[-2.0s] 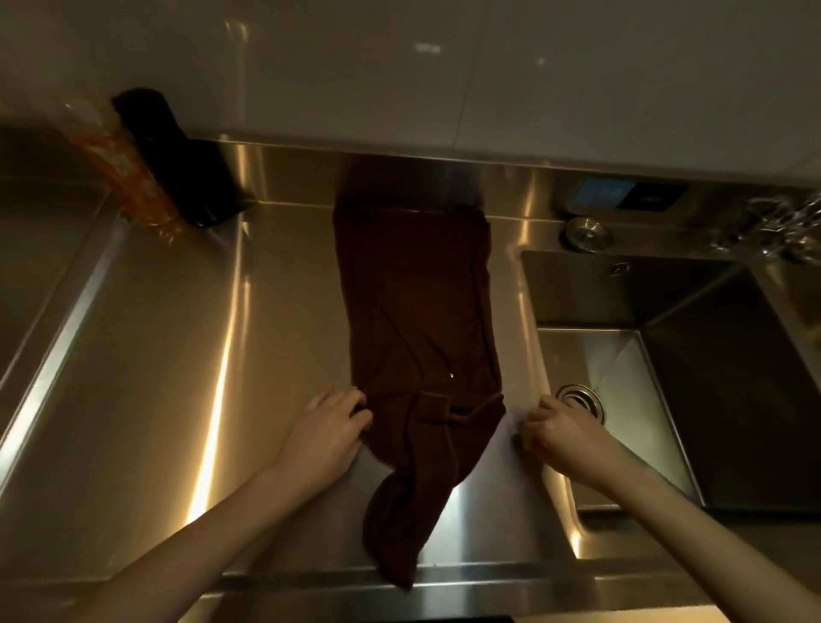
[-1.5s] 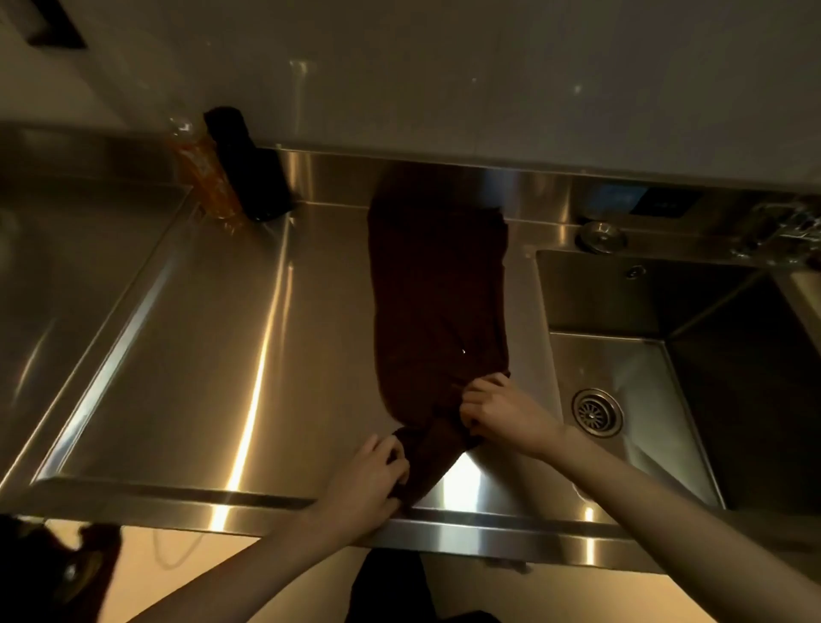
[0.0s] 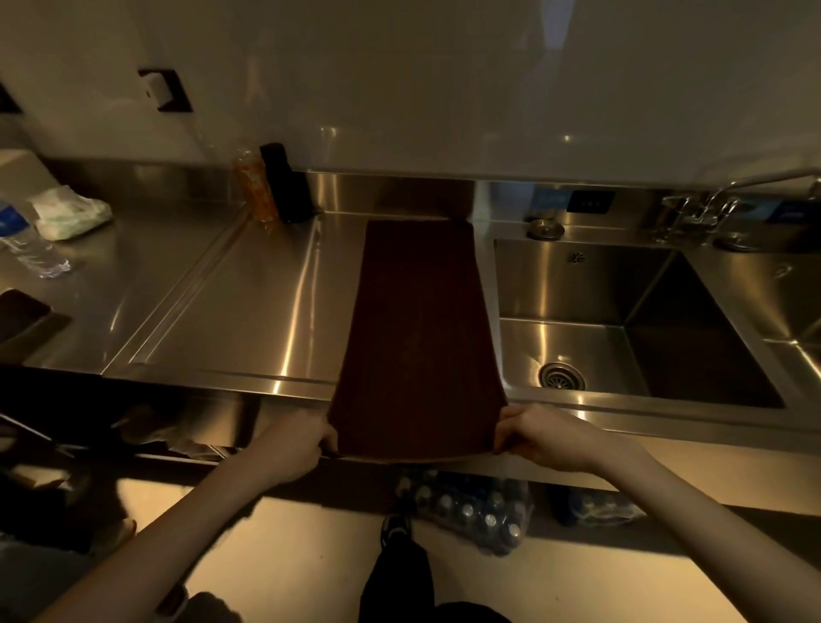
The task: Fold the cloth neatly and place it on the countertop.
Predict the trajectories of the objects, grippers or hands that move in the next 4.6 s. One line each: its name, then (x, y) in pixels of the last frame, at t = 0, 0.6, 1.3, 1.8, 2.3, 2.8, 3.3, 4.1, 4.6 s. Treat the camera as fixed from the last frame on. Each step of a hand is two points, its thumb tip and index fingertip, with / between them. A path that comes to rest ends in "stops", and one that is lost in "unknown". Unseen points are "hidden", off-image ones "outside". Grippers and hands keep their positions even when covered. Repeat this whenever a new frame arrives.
dark brown cloth: (418, 337) (414, 338) (420, 320) (423, 320) (409, 282) (415, 291) (414, 331) (413, 325) (419, 335)
left hand: (318, 439)/(341, 443) (305, 404)/(323, 405) (347, 243)/(348, 243) (355, 236)/(357, 238) (374, 324)/(374, 326) (355, 355)/(358, 349) (349, 387)/(355, 389) (343, 304)/(347, 297) (359, 285)/(361, 284)
right hand: (508, 444)/(491, 446) (501, 378)/(483, 379) (475, 242)/(470, 242) (469, 235)/(466, 237) (447, 316)/(450, 316) (479, 352)/(477, 342) (479, 383)/(475, 379) (476, 298)/(472, 296) (469, 285)/(466, 284)

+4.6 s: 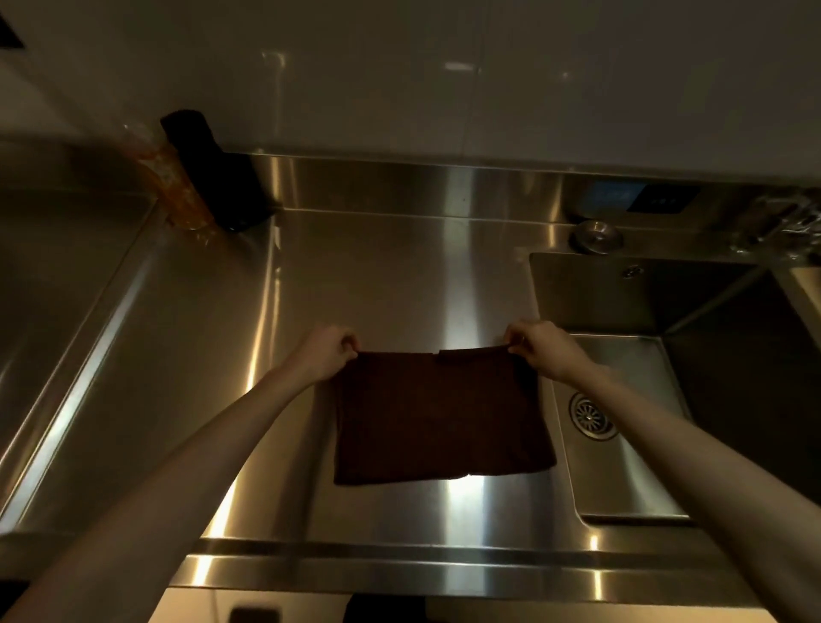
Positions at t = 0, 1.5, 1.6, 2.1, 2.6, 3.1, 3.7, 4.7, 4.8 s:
dark brown cloth: (440, 415) (442, 372) (444, 374) (454, 384) (459, 395) stops
left hand: (351, 353)/(354, 348) (451, 471)/(437, 444) (454, 496)/(437, 448) (425, 510)/(429, 503) (413, 413)/(409, 415) (418, 435)/(412, 425) (429, 487)/(432, 448) (418, 479)/(426, 444) (417, 476)/(424, 445)
right hand: (511, 348)/(507, 345) (533, 462)/(517, 436) (533, 457)/(517, 434) (533, 464)/(525, 443) (519, 404)/(511, 390) (519, 461)/(516, 448) (519, 443)/(505, 427) (527, 436)/(511, 418) (516, 448)/(508, 418)

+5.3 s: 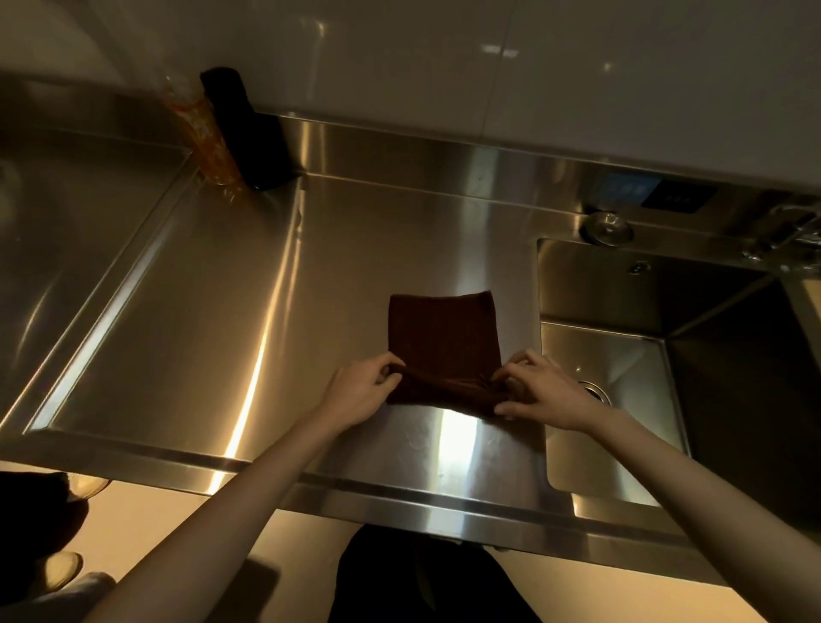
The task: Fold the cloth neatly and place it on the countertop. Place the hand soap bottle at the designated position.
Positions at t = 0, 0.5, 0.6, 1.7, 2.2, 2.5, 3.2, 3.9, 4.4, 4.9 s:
dark brown cloth: (444, 352) (442, 338) (442, 339) (438, 363) (410, 326) (368, 265) (326, 193) (315, 184) stops
left hand: (398, 371)/(405, 362) (397, 331)/(392, 329) (398, 332)/(391, 335) (387, 346)/(383, 331) (348, 348)/(372, 339) (302, 306)/(326, 275) (284, 191)/(302, 168) (330, 202)/(338, 185) (524, 245)/(541, 234) outside
right hand: (496, 406)/(491, 377) (491, 345)/(500, 338) (490, 345)/(501, 340) (492, 345)/(490, 327) (477, 366)/(448, 331) (406, 273)/(387, 247) (351, 195)/(341, 175) (429, 224)/(430, 196) (720, 330)/(732, 294) outside

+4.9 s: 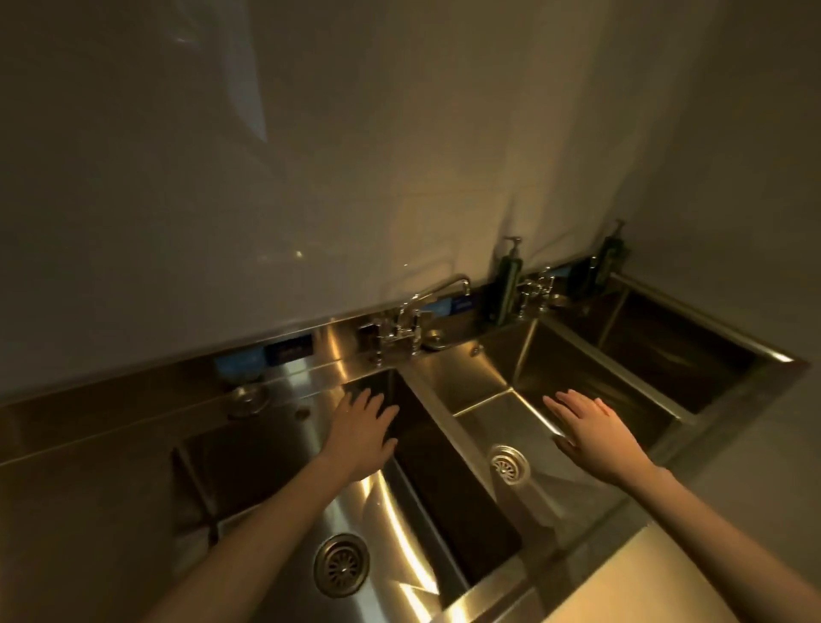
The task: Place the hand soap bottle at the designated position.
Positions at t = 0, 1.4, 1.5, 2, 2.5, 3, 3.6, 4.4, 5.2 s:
dark green pump soap bottle: (505, 285) (505, 285) (505, 285) (506, 282) (518, 286) (468, 338) (344, 409) (77, 523) outside
left hand: (397, 434)/(399, 397) (528, 337)/(521, 326) (531, 334)/(522, 322) (510, 343)/(498, 329) (527, 335)/(495, 313) (497, 379)/(460, 375) (382, 458)/(328, 458) (134, 592)/(76, 583) outside
right hand: (549, 432)/(543, 389) (602, 292)/(593, 274) (591, 280)/(582, 265) (516, 268)/(505, 255) (521, 268)/(517, 255) (499, 321)/(474, 292) (378, 417)/(342, 347) (53, 561)/(38, 460) outside

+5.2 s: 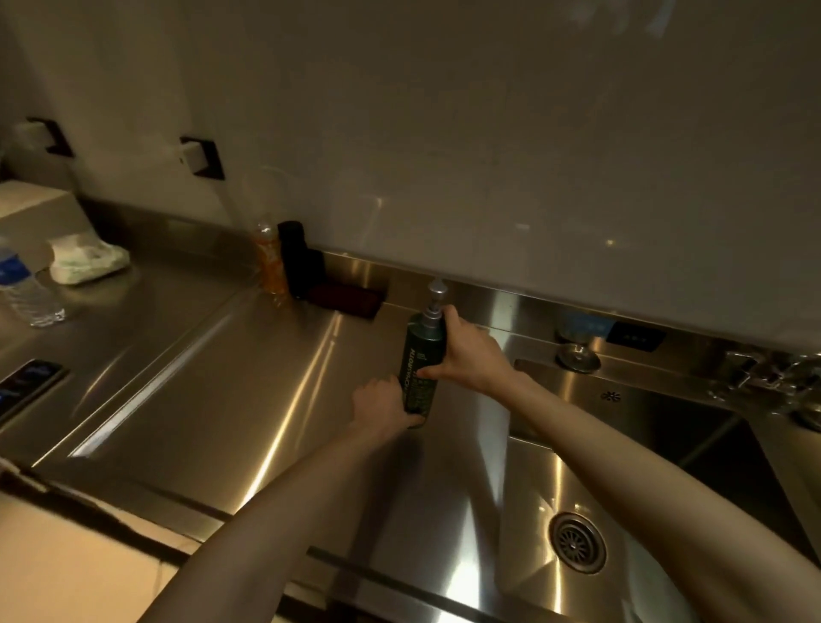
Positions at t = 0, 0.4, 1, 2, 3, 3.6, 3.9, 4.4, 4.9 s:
dark green pump soap bottle: (422, 362) (380, 323) (381, 287) (386, 273) stops
left hand: (424, 413)/(397, 389) (383, 372)/(370, 352) (380, 313)/(372, 297) (371, 296)/(365, 279) outside outside outside outside outside
right hand: (419, 372)/(435, 319) (372, 331)/(390, 293) (373, 290)/(392, 260) (388, 268)/(416, 231) outside outside outside outside outside

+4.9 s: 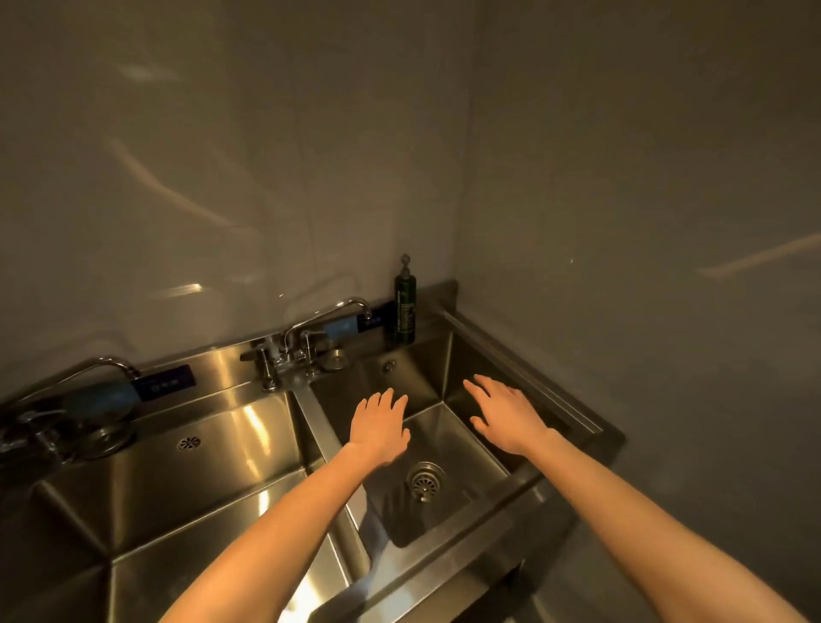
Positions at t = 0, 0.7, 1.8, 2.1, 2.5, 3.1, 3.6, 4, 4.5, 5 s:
dark green pump soap bottle: (405, 304) (405, 304) (411, 317) (408, 339) (373, 404) (289, 553) outside outside outside outside
left hand: (409, 424)/(405, 387) (401, 338)/(395, 317) (418, 358)/(396, 337) (420, 384)/(394, 369) (388, 458)/(354, 433) (309, 590)/(261, 580) outside outside outside outside
right hand: (473, 413)/(466, 373) (438, 313)/(433, 290) (414, 299)/(412, 283) (413, 319)/(407, 300) (377, 393)/(374, 364) (278, 556)/(261, 485) outside outside outside outside

